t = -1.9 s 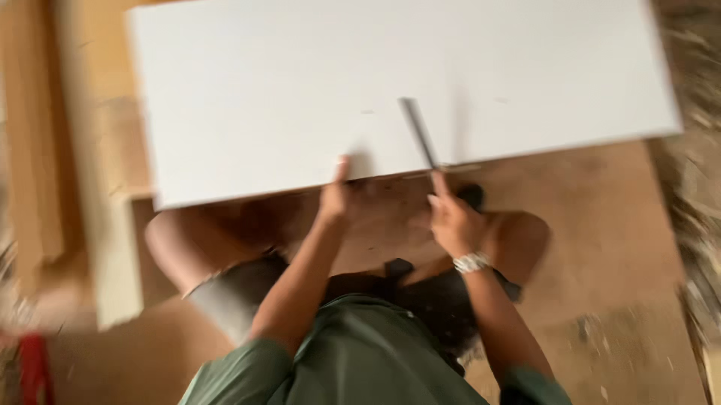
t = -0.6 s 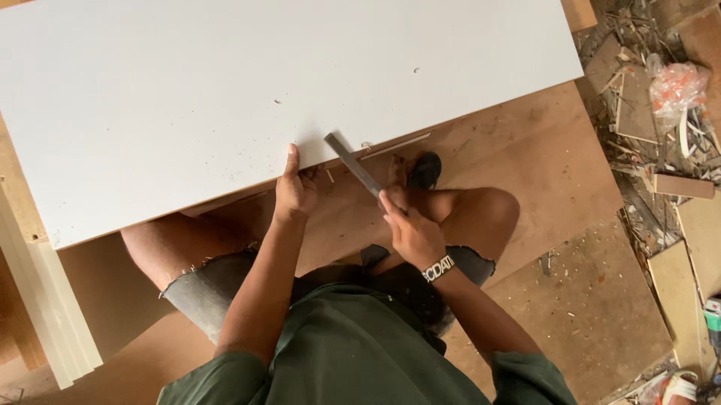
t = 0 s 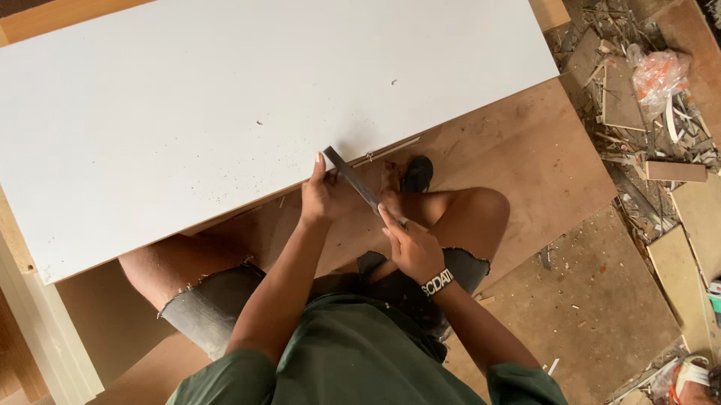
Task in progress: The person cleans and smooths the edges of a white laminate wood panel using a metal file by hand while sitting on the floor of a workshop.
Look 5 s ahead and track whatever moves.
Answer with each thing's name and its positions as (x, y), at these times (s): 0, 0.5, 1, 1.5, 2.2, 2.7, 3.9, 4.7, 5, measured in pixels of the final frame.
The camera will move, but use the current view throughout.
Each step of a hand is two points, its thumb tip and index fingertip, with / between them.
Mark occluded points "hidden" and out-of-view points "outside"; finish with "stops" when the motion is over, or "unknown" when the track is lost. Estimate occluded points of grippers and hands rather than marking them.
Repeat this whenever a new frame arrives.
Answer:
flat metal hand file: (358, 186) (373, 121) (383, 110) (387, 116) (400, 105) (413, 100) (445, 126) (466, 82) (463, 149)
white laminate wood panel: (270, 113) (269, 108) (275, 96) (273, 111) (272, 108) (281, 103) (299, 95) (311, 88) (311, 85)
left hand: (318, 158)/(327, 169) (325, 152)/(326, 159) (322, 158)/(324, 158) (321, 159)/(323, 160) (351, 153)/(353, 152) (358, 152)/(358, 152) (409, 127)/(423, 139) (431, 122)/(442, 135) (438, 131)/(444, 143)
right hand: (386, 232)/(377, 208) (391, 175)/(388, 147) (394, 164)/(392, 136) (404, 169)/(403, 142) (408, 157)/(410, 131) (421, 151)/(422, 124) (454, 179)/(459, 152) (470, 136)/(472, 109) (481, 201)/(480, 196)

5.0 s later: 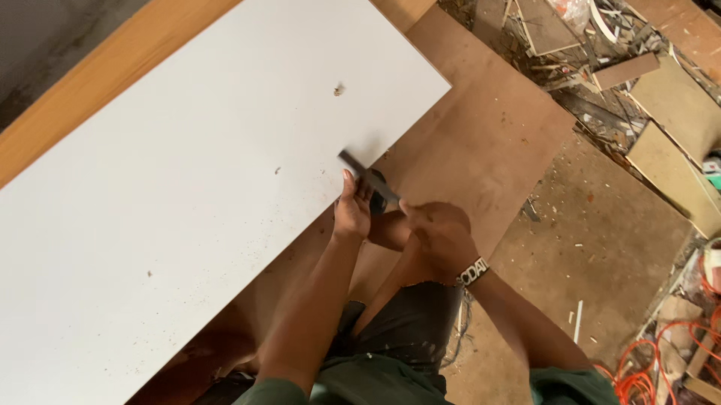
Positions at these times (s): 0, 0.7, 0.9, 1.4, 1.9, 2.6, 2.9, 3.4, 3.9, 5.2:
flat metal hand file: (375, 182) (401, 161) (391, 138) (419, 147) (392, 91) (396, 71) (419, 125) (415, 70) (422, 68) (483, 144)
white laminate wood panel: (186, 197) (197, 181) (201, 175) (206, 163) (219, 148) (227, 142) (223, 142) (232, 136) (232, 133) (158, 234)
left hand: (345, 173)/(362, 174) (349, 158)/(363, 159) (348, 159)/(360, 159) (410, 193)/(395, 180) (360, 159)/(363, 132) (362, 163)/(365, 133) (372, 147)/(368, 115) (374, 134)/(374, 110) (373, 133)/(375, 105) (204, 231)/(144, 219)
right hand: (413, 229)/(411, 222) (437, 202)/(434, 200) (425, 179)/(418, 159) (451, 190)/(444, 169) (425, 132)/(417, 112) (424, 116)/(416, 92) (450, 167)/(445, 157) (440, 118)/(433, 93) (451, 114)/(443, 93) (483, 206)/(490, 178)

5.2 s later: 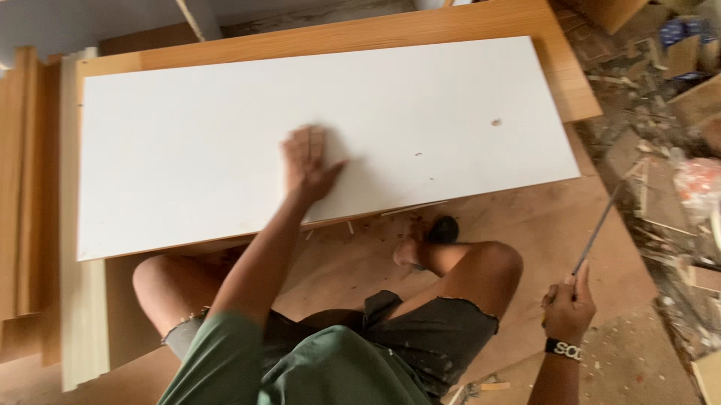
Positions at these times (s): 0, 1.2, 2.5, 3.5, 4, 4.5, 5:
flat metal hand file: (597, 227) (534, 195) outside outside outside outside (563, 320)
white laminate wood panel: (321, 141) (321, 141) (321, 141) (366, 129) (333, 135) (349, 136) (407, 123)
left hand: (345, 163)/(319, 129) (93, 273)/(55, 252) (484, 169)/(466, 119) (491, 213)/(499, 177) (462, 206)/(482, 186) (457, 231)/(475, 211) (490, 239)/(515, 218)
right hand: (568, 278)/(587, 259) (522, 230)/(539, 206) outside outside unknown

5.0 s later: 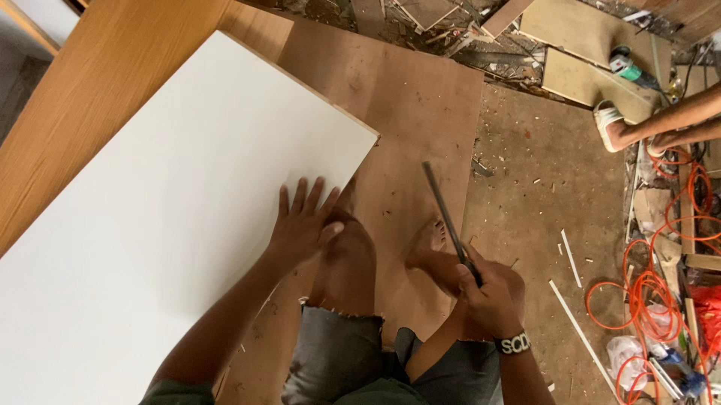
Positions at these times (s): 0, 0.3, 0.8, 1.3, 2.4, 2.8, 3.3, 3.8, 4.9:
flat metal hand file: (446, 218) (408, 195) (372, 153) (365, 148) (370, 130) (367, 133) (365, 132) (363, 130) (372, 127)
white laminate wood panel: (152, 242) (187, 220) (208, 187) (209, 175) (213, 162) stops
left hand: (341, 226)/(336, 190) (357, 130)/(355, 110) (337, 81)/(324, 112) (340, 71)/(324, 111) (351, 89)/(336, 90) (350, 97)/(335, 91) (342, 93)/(328, 92) (336, 88)/(320, 99) (348, 90)/(322, 89)
right hand: (460, 270)/(465, 245) (436, 243)/(433, 214) (419, 185)/(400, 164) (411, 179)/(398, 167) (407, 152)/(394, 141) (410, 158)/(395, 146) (404, 159)/(390, 142) (401, 157)/(388, 142) (412, 159)/(404, 149)

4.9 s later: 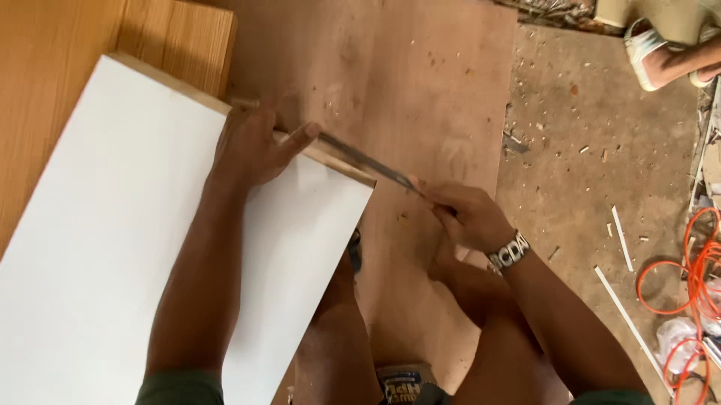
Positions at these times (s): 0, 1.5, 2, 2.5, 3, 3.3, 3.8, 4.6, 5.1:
flat metal hand file: (368, 162) (338, 163) (340, 165) (413, 110) (396, 150) (352, 163) (351, 162) (405, 133) (444, 132)
white laminate wood panel: (135, 272) (143, 277) (141, 279) (148, 291) (153, 284) (143, 287) (148, 289) (144, 306) (147, 312)
left hand: (323, 126)/(286, 118) (294, 125)/(291, 90) (293, 125)/(289, 79) (353, 174)/(351, 162) (362, 163)/(341, 154) (266, 88)/(252, 123) (276, 96)/(267, 135) (324, 140)/(299, 99) (372, 198)/(358, 168)
right hand: (429, 204)/(416, 192) (389, 195)/(373, 179) (393, 203)/(376, 182) (449, 166)/(442, 146) (441, 197)/(432, 179) (405, 209)/(392, 192) (399, 210)/(385, 193) (438, 194)/(430, 166) (473, 176)/(463, 160)

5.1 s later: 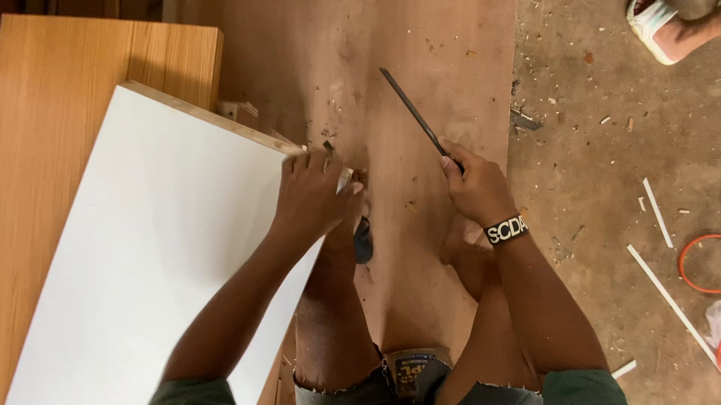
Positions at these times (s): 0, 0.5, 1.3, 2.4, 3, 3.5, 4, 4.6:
flat metal hand file: (416, 116) (411, 121) (409, 126) (404, 133) (400, 135) (398, 135) (361, 173) (329, 153)
left hand: (356, 186)/(341, 159) (352, 178)/(352, 176) (347, 185)/(346, 176) (359, 187)/(354, 181) (353, 186)/(349, 178) (358, 184)/(348, 180) (289, 126)/(273, 152) (272, 103)/(268, 126)
right hand: (447, 156)/(438, 141) (443, 164)/(436, 148) (442, 166)/(435, 151) (438, 168)/(427, 154) (434, 172)/(425, 158) (434, 170)/(422, 157) (404, 206)/(394, 191) (372, 195)/(361, 182)

